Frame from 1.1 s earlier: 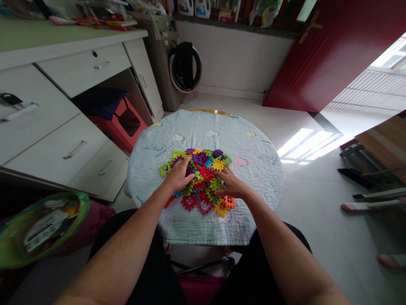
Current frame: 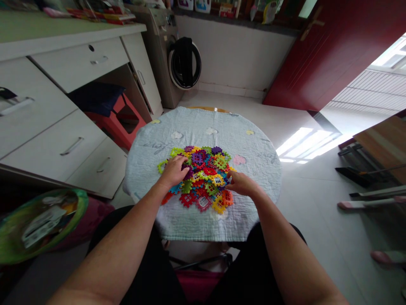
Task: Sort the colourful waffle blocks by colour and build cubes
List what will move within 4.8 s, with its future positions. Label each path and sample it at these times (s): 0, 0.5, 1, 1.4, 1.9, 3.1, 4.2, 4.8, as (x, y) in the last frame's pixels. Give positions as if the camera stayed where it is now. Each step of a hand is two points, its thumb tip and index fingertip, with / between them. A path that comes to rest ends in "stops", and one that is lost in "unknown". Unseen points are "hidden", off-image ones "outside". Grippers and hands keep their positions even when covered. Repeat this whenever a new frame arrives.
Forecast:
red square waffle block: hidden hidden hidden (211, 175) (229, 163) (222, 171) (215, 165) (208, 172)
left hand: (188, 167)/(189, 162) (183, 163)/(185, 158) (183, 161)/(188, 158) (177, 164)/(179, 164) (190, 177)/(191, 178) (213, 169)/(214, 161) (201, 166)/(198, 164) (206, 167)/(206, 166)
right hand: (226, 186)/(226, 180) (231, 173)/(227, 171) (212, 178)/(207, 175) (213, 179)/(212, 178) (226, 170)/(225, 158) (221, 178)/(219, 171) (212, 172)/(210, 157) (207, 181)/(203, 164)

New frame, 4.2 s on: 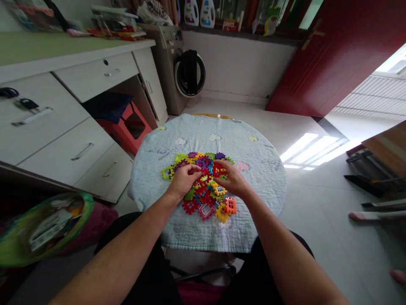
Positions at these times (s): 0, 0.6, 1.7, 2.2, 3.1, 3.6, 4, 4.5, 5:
red square waffle block: (218, 171) (211, 179) (229, 167) (265, 169) stops
left hand: (204, 172)/(201, 170) (209, 173)/(209, 172) (213, 179)/(211, 169) (201, 167)/(199, 162) (197, 164)/(196, 160) (196, 163)/(195, 159) (193, 161)/(192, 157) (191, 160)/(190, 156) (186, 159)/(184, 155)
right hand: (215, 178)/(213, 163) (210, 187)/(206, 171) (230, 174)/(227, 164) (264, 176)/(264, 168) (262, 171)/(268, 171) (261, 167)/(265, 167) (261, 167)/(265, 168) (260, 164)/(268, 162) (239, 174)/(239, 169)

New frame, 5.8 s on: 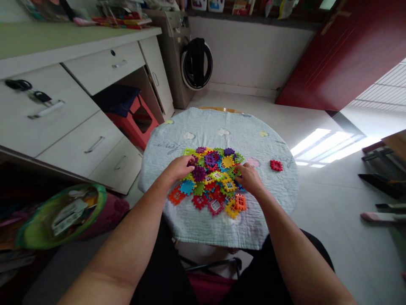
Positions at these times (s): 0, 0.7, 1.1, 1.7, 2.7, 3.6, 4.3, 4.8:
lime green square waffle block: hidden hidden hidden (218, 175) (213, 177) (202, 167) (204, 173) (204, 173)
left hand: (194, 168)/(197, 163) (202, 167)/(203, 163) (216, 182)/(220, 177) (208, 180)/(215, 182) (212, 183)/(213, 171) (205, 174)/(203, 159) (185, 158)/(187, 154) (181, 179)/(185, 171)
right hand: (237, 177)/(235, 170) (238, 175)/(235, 167) (234, 166)/(235, 166) (235, 172)/(234, 165) (230, 176)/(228, 167) (238, 179)/(234, 180) (234, 178)/(229, 169) (224, 176)/(223, 165)

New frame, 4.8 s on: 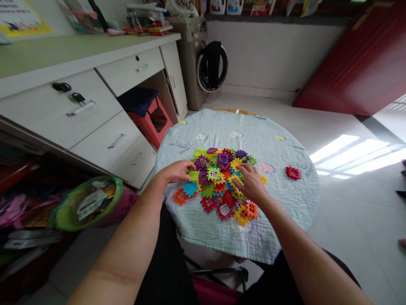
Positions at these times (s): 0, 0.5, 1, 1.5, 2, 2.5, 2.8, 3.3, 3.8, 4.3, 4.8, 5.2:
lime green square waffle block: (214, 175) (214, 175) (216, 179) (219, 175) (221, 176) (222, 177) (223, 178) (225, 176) (227, 177) (230, 173) (230, 175) (248, 163)
left hand: (191, 179)/(196, 172) (185, 167)/(186, 156) (189, 170)/(191, 162) (214, 179)/(219, 162) (221, 184)/(225, 169) (223, 185)/(226, 170) (223, 185)/(229, 166) (227, 186)/(228, 169) (230, 188)/(231, 170) (228, 170)/(229, 168) (233, 173)/(232, 172) (213, 159)/(212, 156)
right hand: (235, 180)/(234, 168) (218, 185)/(213, 180) (222, 185)/(218, 176) (224, 185)/(222, 171) (224, 184)/(223, 170) (224, 186)/(222, 170) (225, 179)/(226, 171) (228, 176)/(230, 169) (229, 187)/(226, 171) (235, 181)/(231, 167) (227, 184)/(227, 169) (245, 170)/(246, 158)

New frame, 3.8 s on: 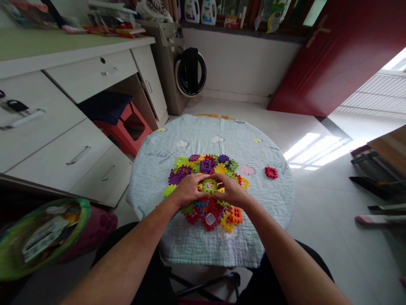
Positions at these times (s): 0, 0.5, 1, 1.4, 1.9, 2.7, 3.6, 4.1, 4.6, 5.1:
red square waffle block: (271, 173) (271, 173) (271, 173) (271, 173) (271, 173) (271, 173) (271, 173) (272, 169) (270, 157) hidden
lime green square waffle block: (210, 186) (213, 182) (212, 183) (230, 168) (255, 153) stops
left hand: (213, 197)/(213, 177) (210, 179)/(211, 176) (214, 182)/(215, 180) (194, 169)/(193, 165) (183, 163)/(181, 159) (189, 164)/(187, 160) stops
right hand: (213, 195)/(209, 179) (218, 188)/(213, 175) (211, 192)/(209, 177) (228, 175)/(228, 163) (253, 159)/(255, 150) (256, 160)/(255, 152) (260, 162)/(260, 150) (272, 174)/(270, 166) (271, 164)/(269, 157) (258, 160)/(256, 148)

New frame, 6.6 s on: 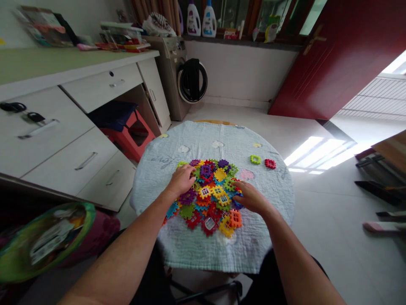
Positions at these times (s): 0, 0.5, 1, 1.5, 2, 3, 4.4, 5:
purple square waffle block: (206, 170) (206, 170) (206, 172) (194, 166) (198, 170) (207, 176) (238, 155) (238, 156)
dark purple gear block: (223, 164) (223, 164) (223, 164) (223, 164) (225, 159) (210, 177) (239, 154) (238, 154)
left hand: (194, 178)/(197, 173) (198, 176)/(201, 171) (202, 178)/(205, 169) (196, 166)/(196, 164) (196, 172)/(197, 164) (210, 178)/(210, 169) (203, 172)/(201, 167) (195, 166)/(194, 163)
right hand: (236, 198)/(230, 187) (241, 191)/(236, 185) (237, 194)/(231, 186) (228, 167)/(227, 163) (226, 166)/(225, 157) (214, 184)/(203, 171) (239, 161)/(239, 152) (240, 161)/(238, 153)

